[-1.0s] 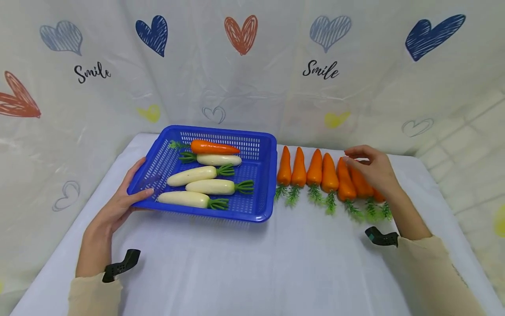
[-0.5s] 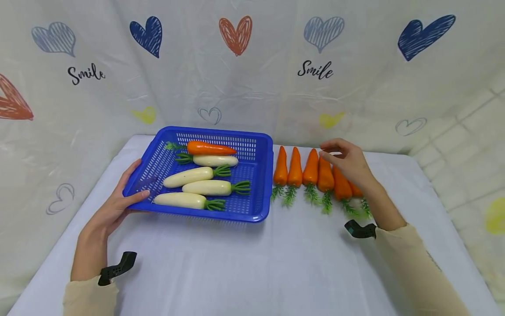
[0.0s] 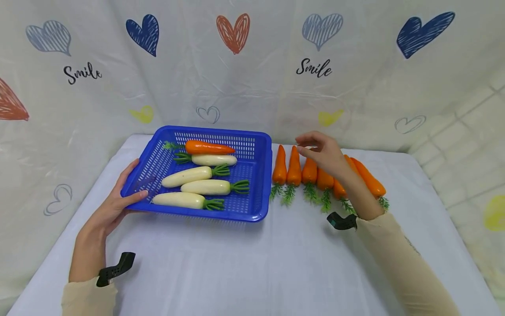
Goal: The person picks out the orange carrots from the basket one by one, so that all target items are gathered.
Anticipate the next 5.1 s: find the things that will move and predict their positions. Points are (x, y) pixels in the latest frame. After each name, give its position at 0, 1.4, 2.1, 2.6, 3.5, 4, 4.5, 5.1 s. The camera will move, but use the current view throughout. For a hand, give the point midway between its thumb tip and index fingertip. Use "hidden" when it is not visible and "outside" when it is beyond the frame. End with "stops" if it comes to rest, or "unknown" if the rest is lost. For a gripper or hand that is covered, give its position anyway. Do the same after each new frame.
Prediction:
orange carrot with green leaves: (206, 147) (206, 147) (206, 147) (206, 147) (205, 150) (202, 151) (199, 140) (220, 118)
right hand: (304, 144) (253, 117) (226, 116) (213, 134) (217, 153) (219, 151) (218, 134) (242, 106)

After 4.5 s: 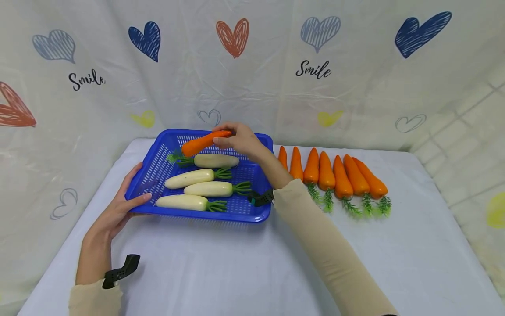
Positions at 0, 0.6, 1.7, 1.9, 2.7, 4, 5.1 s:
orange carrot with green leaves: (201, 143) (222, 121) (279, 121) (287, 122) (325, 129) (384, 149) (398, 162)
right hand: (220, 136) (243, 109) (293, 89) (303, 90) (343, 98) (398, 122) (404, 137)

